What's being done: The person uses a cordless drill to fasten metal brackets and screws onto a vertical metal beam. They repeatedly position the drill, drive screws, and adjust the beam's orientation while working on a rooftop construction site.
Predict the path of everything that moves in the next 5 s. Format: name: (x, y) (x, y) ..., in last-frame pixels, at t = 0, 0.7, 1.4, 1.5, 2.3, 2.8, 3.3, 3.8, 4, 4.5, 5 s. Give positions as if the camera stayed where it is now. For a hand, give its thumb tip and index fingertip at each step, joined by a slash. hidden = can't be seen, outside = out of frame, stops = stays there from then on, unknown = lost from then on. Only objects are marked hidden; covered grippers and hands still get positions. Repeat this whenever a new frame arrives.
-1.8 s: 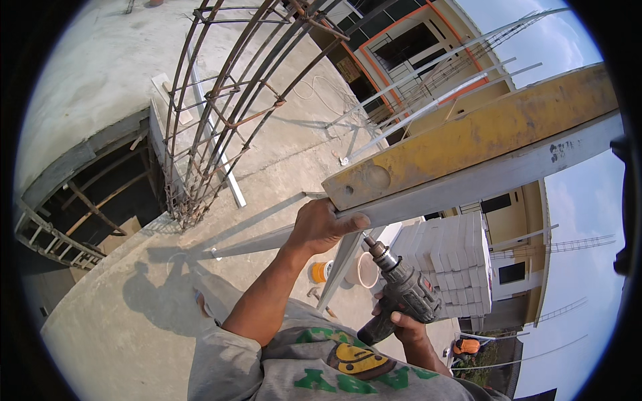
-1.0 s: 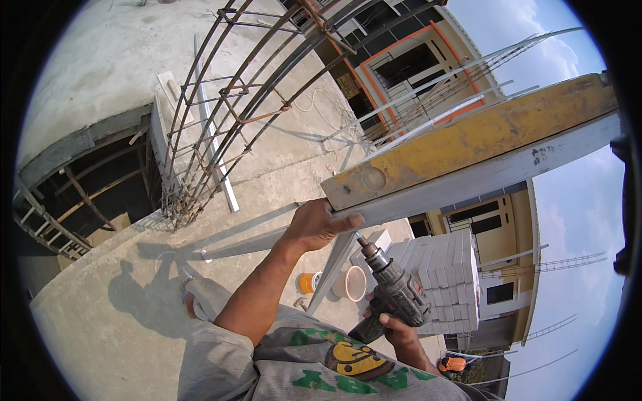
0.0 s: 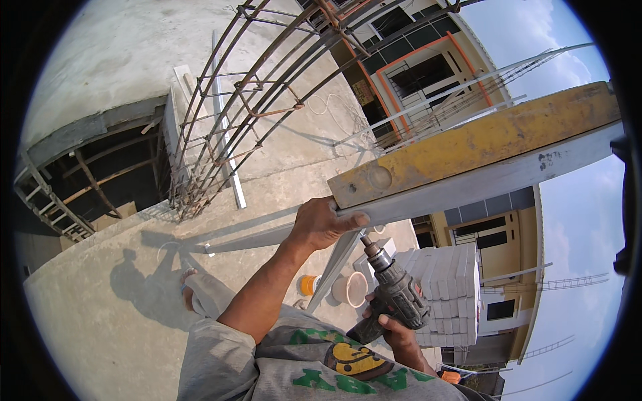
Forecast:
grey cordless drill: (396, 291) (395, 292) (398, 289) (399, 289) (397, 292) (394, 293) (391, 294) (385, 291) (380, 291) (369, 299) (363, 302)
yellow spirit level: (475, 143) (470, 149) (464, 147) (465, 146) (463, 150) (459, 149) (457, 148) (443, 126) (440, 125) (440, 130) (441, 125)
grey metal beam: (475, 186) (473, 190) (468, 187) (469, 187) (467, 194) (462, 192) (459, 191) (449, 168) (445, 167) (445, 172) (446, 173)
left hand: (370, 226)/(350, 214) (368, 228)/(352, 215) (369, 229)/(348, 215) (369, 228)/(348, 214) (370, 229)/(349, 216) (369, 225)/(349, 213) (366, 223)/(347, 213) (353, 216)/(341, 206) stops
right hand: (380, 320)/(383, 286) (381, 321)/(381, 288) (381, 318)/(380, 287) (380, 318)/(380, 286) (379, 318)/(377, 288) (373, 318)/(371, 290) (371, 317)/(375, 291) (372, 316)/(375, 290) (364, 317)/(365, 292) (343, 320)/(344, 295) (339, 318)/(342, 294)

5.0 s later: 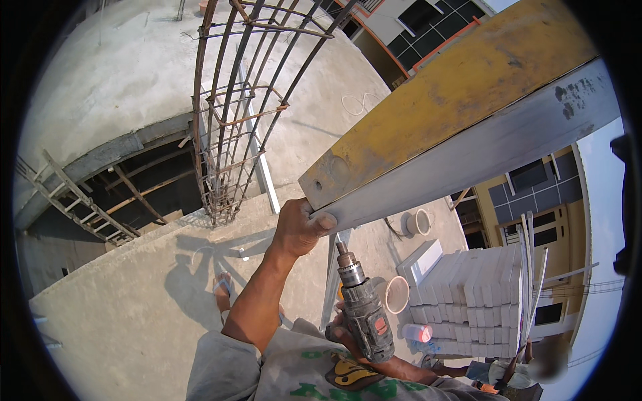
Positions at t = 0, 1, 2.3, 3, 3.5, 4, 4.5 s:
grey cordless drill: (364, 316) (376, 309) (376, 311) (401, 288) (405, 269) (404, 242) (404, 252)
yellow spirit level: (441, 100) (434, 97) (437, 102) (433, 104) (430, 90) (429, 86) (427, 84)
grey metal beam: (456, 160) (451, 153) (456, 161) (452, 162) (449, 145) (449, 141) (448, 139)
right hand: (334, 330)/(341, 305) (346, 332)/(346, 308) (343, 332)/(346, 311) (385, 317)/(384, 283) (401, 301)/(387, 264) (410, 270)/(388, 234) (408, 275)/(391, 243)

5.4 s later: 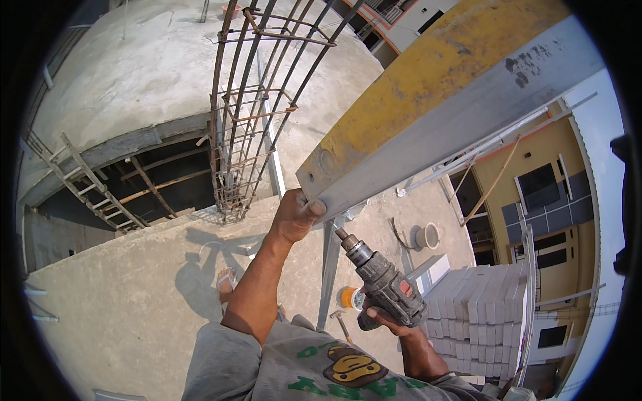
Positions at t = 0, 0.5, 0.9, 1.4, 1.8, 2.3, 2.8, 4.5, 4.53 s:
grey cordless drill: (386, 287) (363, 301) (361, 302) (361, 300) (359, 301) (361, 300) (367, 301) (394, 264) (395, 265)
yellow spirit level: (421, 82) (419, 85) (415, 87) (422, 92) (413, 109) (408, 110) (407, 113) (412, 100) (413, 100)
grey metal beam: (441, 135) (439, 137) (435, 135) (442, 143) (432, 166) (428, 169) (428, 171) (433, 153) (434, 153)
right hand: (364, 314)/(368, 295) (331, 320)/(346, 295) (327, 327)/(353, 299) (329, 314)/(335, 296) (327, 312)/(329, 296) (328, 313)/(331, 302) (339, 308)/(340, 296) (389, 295)/(376, 266) (387, 297)/(376, 268)

